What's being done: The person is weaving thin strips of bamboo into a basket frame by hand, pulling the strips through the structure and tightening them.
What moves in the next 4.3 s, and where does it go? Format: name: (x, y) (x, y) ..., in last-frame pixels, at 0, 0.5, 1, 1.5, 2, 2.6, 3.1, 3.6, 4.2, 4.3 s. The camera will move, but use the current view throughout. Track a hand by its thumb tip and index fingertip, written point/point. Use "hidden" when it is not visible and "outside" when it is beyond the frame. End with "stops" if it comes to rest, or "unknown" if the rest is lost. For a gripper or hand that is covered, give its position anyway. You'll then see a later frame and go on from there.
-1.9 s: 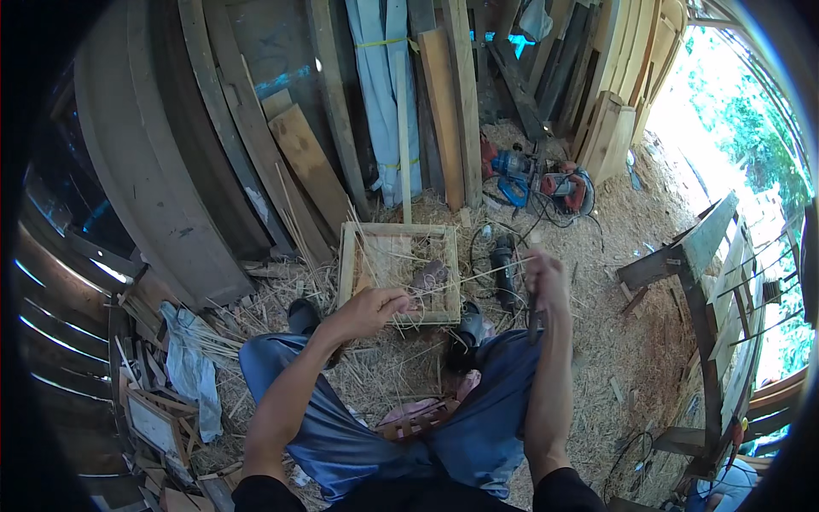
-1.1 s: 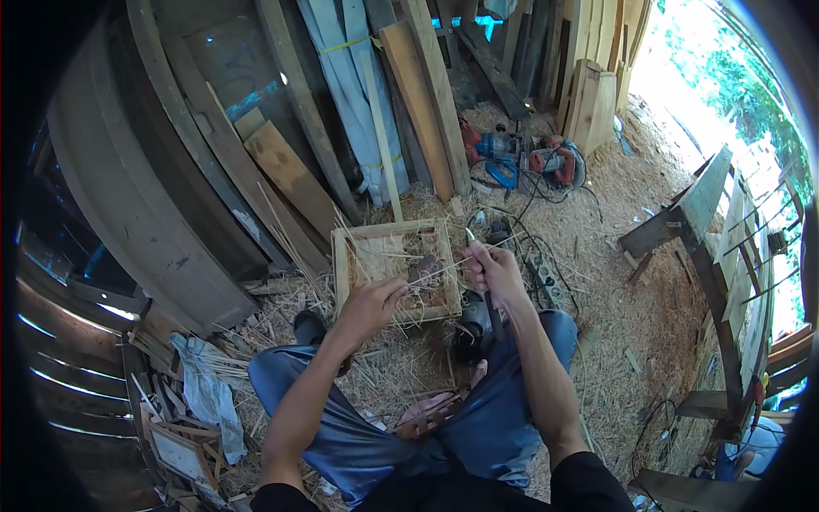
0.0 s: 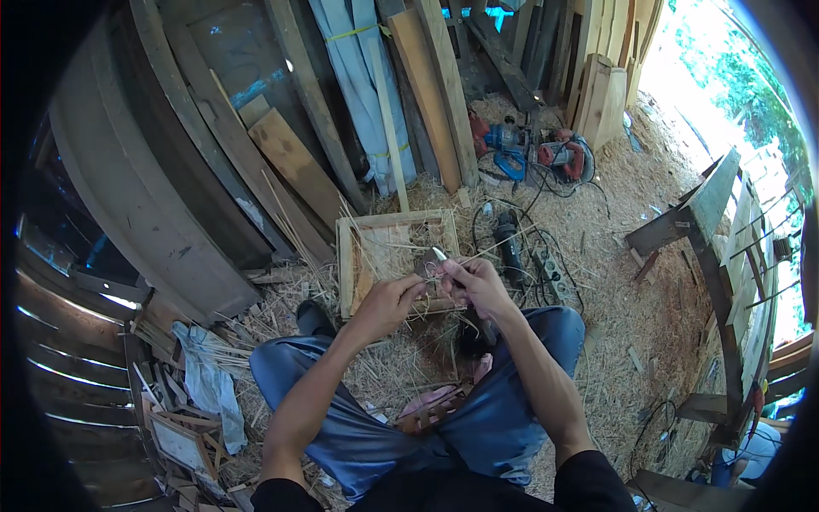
thin bamboo strip: (471, 257) (445, 263) (473, 247) (459, 264) (453, 244) (468, 250) (465, 253) (447, 267) (397, 227) (389, 211)
knife with dark handle: (458, 284) (519, 262) (461, 276) (504, 272) (468, 285) (476, 272) (462, 278) (516, 264) (472, 266) (473, 264)
left hand: (420, 285)/(421, 282) (391, 283)/(393, 280) (415, 281)/(418, 276) (404, 287)/(407, 279) (394, 278)/(392, 278) (415, 280)/(417, 276) (422, 281)/(421, 277) (396, 287)/(397, 280) (400, 243)/(406, 243) (402, 236)/(406, 232)
right hand: (448, 258)/(438, 269) (513, 228)/(504, 238) (450, 250)/(440, 258) (494, 236)/(484, 247) (458, 257)/(447, 261) (465, 240)/(456, 252) (449, 250)/(441, 263) (513, 227)/(503, 239) (461, 241)/(458, 237) (454, 241)/(452, 242)

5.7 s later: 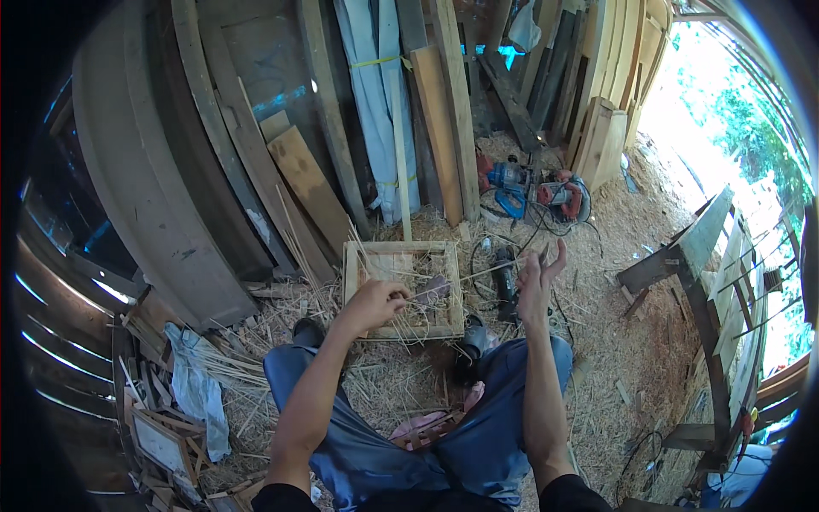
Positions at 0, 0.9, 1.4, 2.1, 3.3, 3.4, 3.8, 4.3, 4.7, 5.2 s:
thin bamboo strip: (471, 276) (496, 243) (488, 269) (492, 268) (487, 264) (487, 266) (481, 279) (437, 255) (476, 270) (466, 275)
knife with dark handle: (522, 292) (459, 299) (472, 296) (492, 290) (474, 290) (478, 287) (505, 283) (531, 286) (499, 284) (500, 283)
left hand: (402, 299)/(403, 296) (428, 296)/(430, 289) (426, 296)/(426, 291) (432, 301)/(433, 296) (410, 301)/(412, 298) (411, 300)/(413, 297) (405, 310)/(408, 307) (376, 302)/(377, 299) (397, 299)/(398, 295) (395, 302)/(398, 298)
right hand: (533, 249)/(547, 237) (450, 281)/(439, 285) (464, 273)/(453, 280) (483, 264)/(483, 282) (469, 269)/(460, 272) (473, 265)/(464, 270) (501, 259)/(494, 268) (535, 255)/(523, 255) (498, 253)/(484, 258) (498, 255)/(486, 260)

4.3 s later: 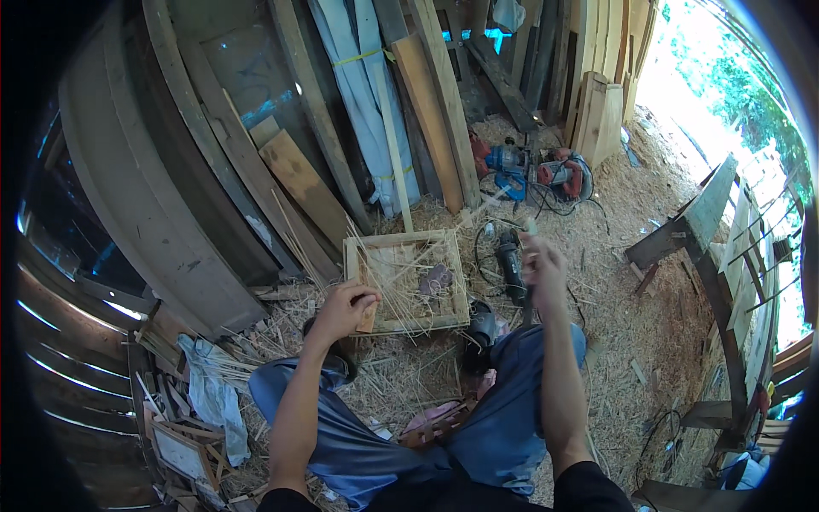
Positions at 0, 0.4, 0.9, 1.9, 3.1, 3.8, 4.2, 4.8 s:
thin bamboo strip: (433, 244) (472, 256) (463, 262) (478, 232) (438, 281) (423, 297) (430, 283) (423, 295)
knife with dark handle: (531, 269) (497, 269) (499, 268) (508, 264) (458, 286) (530, 269) (444, 298) (542, 269)
left hand: (376, 297)/(377, 294) (396, 292)/(397, 287) (395, 295)/(396, 291) (406, 290)/(407, 283) (429, 288)/(430, 285) (423, 294)/(423, 290) (421, 286)/(422, 286) (421, 292)/(422, 294)
right hand: (532, 237)/(521, 238) (493, 237)/(481, 243) (495, 240)/(483, 245) (517, 227)/(504, 224) (450, 265)/(439, 273) (539, 228)/(526, 232) (438, 272)/(427, 279) (547, 225)/(533, 227)

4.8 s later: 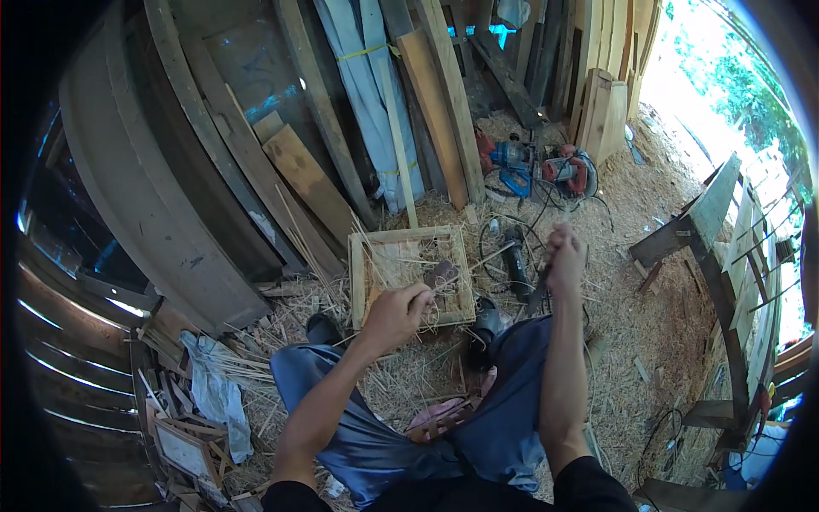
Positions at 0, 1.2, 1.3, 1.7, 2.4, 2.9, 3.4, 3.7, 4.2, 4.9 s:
thin bamboo strip: (430, 292) (436, 288) (433, 291) (429, 282) (415, 208) (415, 210) (499, 226) (518, 226) (520, 225) (503, 248)
knife with dark handle: (548, 266) (484, 279) (505, 267) (516, 271) (497, 281) (457, 301) (470, 286) (490, 294) (461, 288) (480, 291)
left hand: (428, 289)/(429, 291) (435, 288)/(434, 290) (431, 292)/(431, 293) (425, 283)/(425, 285) (428, 261)/(428, 248) (435, 254)/(440, 254) (438, 268)/(441, 262) (438, 283)/(441, 277) (439, 281)/(441, 277) (438, 293)/(438, 292)
right hand: (554, 222)/(540, 224) (475, 253)/(463, 262) (505, 238)/(492, 246) (512, 233)/(503, 236) (500, 242)/(494, 246) (445, 268)/(440, 274) (465, 259)/(452, 249) (481, 252)/(466, 255) (455, 268)/(443, 272) (473, 264)/(461, 269)

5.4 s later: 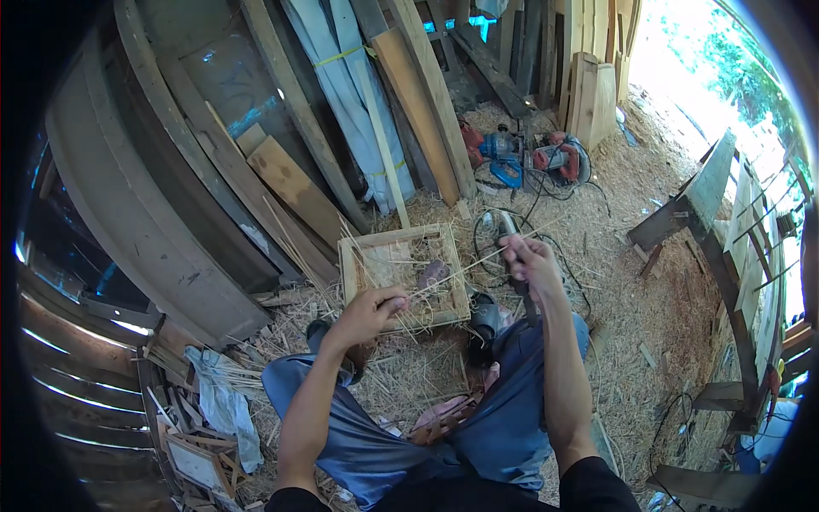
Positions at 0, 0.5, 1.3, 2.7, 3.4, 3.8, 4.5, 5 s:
thin bamboo strip: (466, 268) (480, 219) (490, 237) (466, 258) (478, 250) (458, 273) (357, 233) (360, 214)
knife with dark handle: (518, 261) (456, 296) (465, 288) (488, 272) (475, 282) (508, 278) (497, 273) (457, 274)
left hand: (398, 298)/(399, 299) (417, 291)/(416, 287) (423, 291)/(425, 287) (408, 295)/(408, 301) (412, 293)/(414, 288) (391, 306)/(393, 304) (366, 266)/(374, 268) (420, 251)/(424, 253)
right hand: (511, 232)/(499, 242) (443, 268)/(437, 273) (452, 264)/(443, 274) (476, 250)/(467, 259) (464, 256)/(451, 263) (500, 243)/(487, 251) (491, 248)/(498, 252) (431, 255)/(434, 259)

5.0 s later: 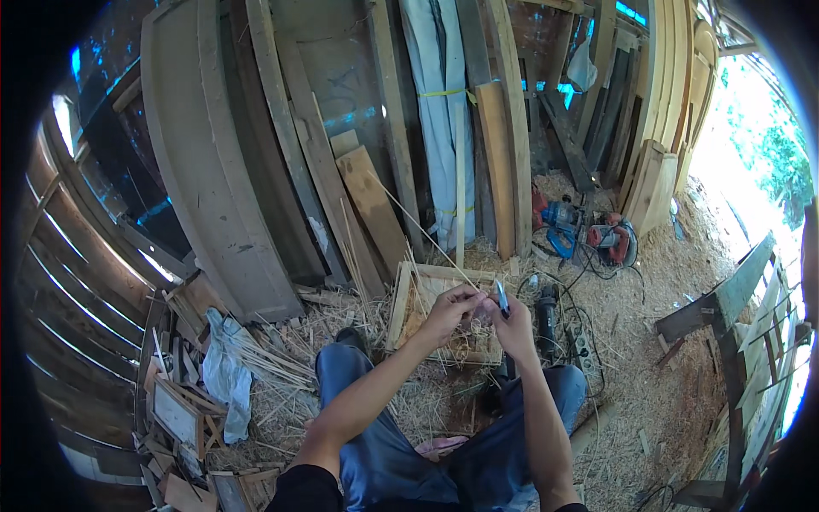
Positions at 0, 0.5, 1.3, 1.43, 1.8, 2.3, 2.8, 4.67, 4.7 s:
thin bamboo strip: (436, 244) (459, 282) (509, 258) (526, 266) (539, 286) (527, 302) (516, 315) (482, 278) (486, 280)
knife with dark handle: (505, 320) (532, 321) (506, 321) (494, 324) (501, 325) (519, 324) (549, 322) (550, 325) (539, 323)
left hand: (480, 292)/(482, 294) (422, 272)/(426, 253) (457, 293)/(458, 288) (470, 305)/(470, 298) (474, 313)/(475, 304) (470, 322)/(473, 314) (457, 327)/(460, 321) (428, 307)/(427, 306) (435, 309)/(434, 308)
right hand: (488, 297)/(488, 301) (527, 305)/(526, 304) (508, 298)/(500, 290) (489, 303)/(482, 298) (501, 300)/(488, 299) (513, 299)/(499, 307) (547, 297)/(538, 308) (569, 300)/(558, 301) (546, 303)/(535, 303)

